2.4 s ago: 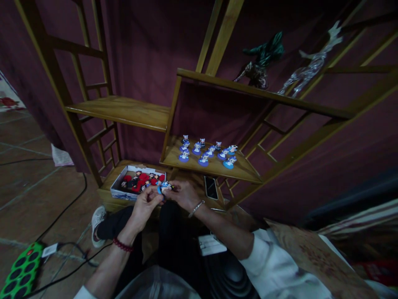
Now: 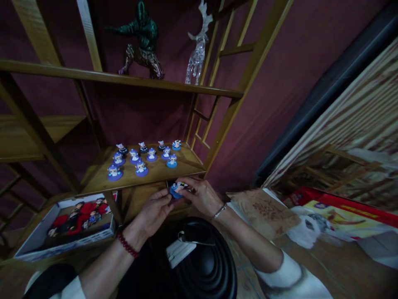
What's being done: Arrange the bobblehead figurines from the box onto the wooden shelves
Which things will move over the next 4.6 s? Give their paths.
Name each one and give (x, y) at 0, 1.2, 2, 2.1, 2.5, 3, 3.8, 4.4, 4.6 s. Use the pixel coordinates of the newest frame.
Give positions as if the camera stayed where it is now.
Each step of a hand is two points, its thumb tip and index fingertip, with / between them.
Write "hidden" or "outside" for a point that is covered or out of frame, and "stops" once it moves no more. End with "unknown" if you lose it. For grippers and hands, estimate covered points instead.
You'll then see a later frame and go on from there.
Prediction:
white cat bobblehead on a light blue base: (178, 189) (188, 188) (188, 181) (189, 181) (189, 180) (189, 179) (192, 173) (192, 162) (190, 159)
left hand: (176, 195)/(178, 190) (185, 191)/(187, 187) (184, 183)/(188, 179) (182, 180)/(187, 178) (183, 178)/(187, 177) (183, 177)/(187, 176) (185, 173)/(190, 171) (194, 172)/(194, 166) (192, 171)/(192, 163)
right hand: (179, 190)/(175, 183) (190, 190)/(186, 174) (190, 183)/(187, 178) (190, 183)/(187, 178) (190, 182)/(187, 177) (193, 180)/(189, 173) (190, 181)/(189, 170) (189, 167)/(190, 162) (186, 164)/(188, 159)

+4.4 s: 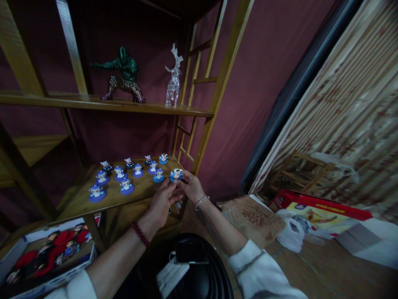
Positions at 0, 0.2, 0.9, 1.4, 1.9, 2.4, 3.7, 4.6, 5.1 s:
white cat bobblehead on a light blue base: (176, 175) (174, 172) (171, 165) (167, 165) stops
left hand: (177, 185)/(178, 179) (176, 184)/(176, 176) (177, 182)/(175, 173) (176, 179)/(172, 172) (177, 179)/(172, 172) (177, 180)/(173, 173) (178, 183)/(174, 174) (178, 188)/(175, 175) (172, 195)/(177, 185)
right hand: (174, 181)/(175, 175) (171, 177)/(173, 172) (167, 169)/(170, 165) (165, 168)/(167, 165) (165, 169)/(167, 166) (165, 168)/(167, 166) (166, 170)/(166, 163) (167, 171)/(168, 161) (176, 169)/(176, 165)

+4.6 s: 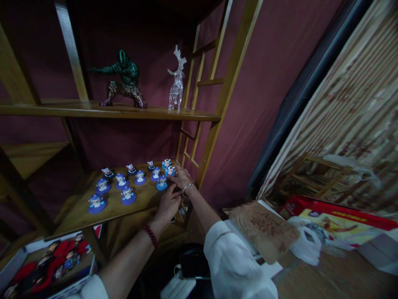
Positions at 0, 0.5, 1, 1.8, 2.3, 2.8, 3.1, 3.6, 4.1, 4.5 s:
left hand: (183, 197)/(179, 183) (176, 205)/(181, 194) (163, 215)/(172, 207) (151, 233)/(160, 226) (141, 241)/(153, 233) (98, 255)/(111, 245) (56, 262)/(71, 255) (34, 284)/(39, 286) (21, 297)/(27, 297) outside/(29, 290)
right hand: (170, 177)/(171, 167) (180, 176)/(180, 172) (167, 188)/(168, 180) (159, 191)/(163, 177) (159, 189)/(163, 179) (157, 189)/(164, 183) (155, 191)/(164, 182) (153, 197)/(164, 186) (78, 270)/(81, 267) (55, 274)/(52, 265)

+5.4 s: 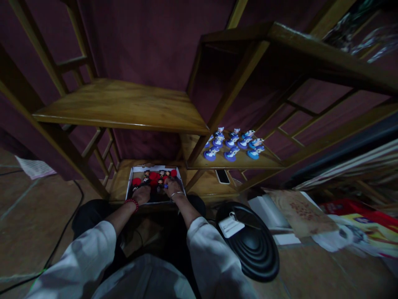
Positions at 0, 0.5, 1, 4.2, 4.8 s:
left hand: (147, 196)/(149, 196) (149, 195)/(151, 195) (149, 189)/(152, 189) (179, 188)/(180, 189) (160, 185)/(160, 184)
right hand: (165, 190)/(165, 185) (170, 191)/(167, 187) (171, 184)/(169, 181) (176, 181)/(175, 177) (172, 181)/(172, 178)

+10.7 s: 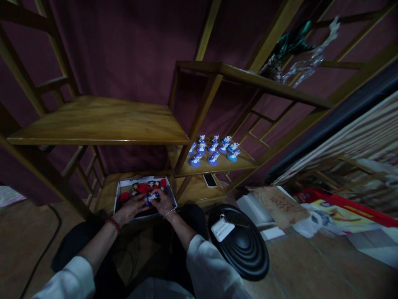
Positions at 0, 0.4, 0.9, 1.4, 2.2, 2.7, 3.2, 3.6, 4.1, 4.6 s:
small white and purple cat figurine: (154, 196) (155, 195) (154, 194) (156, 195) (152, 196) (162, 191) (161, 194) (158, 197) (156, 195) (154, 194)
round purple figurine base: (147, 200) (148, 199) (147, 196) (135, 191) (135, 195) (134, 193) (129, 194) (120, 199) (144, 195) (147, 196)
left hand: (148, 200)/(148, 195) (147, 198)/(147, 195) (145, 196)/(145, 194) (134, 190)/(135, 189) (138, 196)/(138, 195) (133, 191)/(133, 190) (128, 192)/(125, 190) (120, 195)/(118, 194) (142, 194)/(143, 193) (146, 193)/(146, 194)
right hand: (152, 200)/(151, 195) (151, 198)/(152, 193) (151, 196)/(152, 192) (152, 196)/(155, 193) (150, 197)/(150, 196) (159, 191)/(160, 189) (159, 197)/(159, 192) (155, 198)/(154, 195) unknown

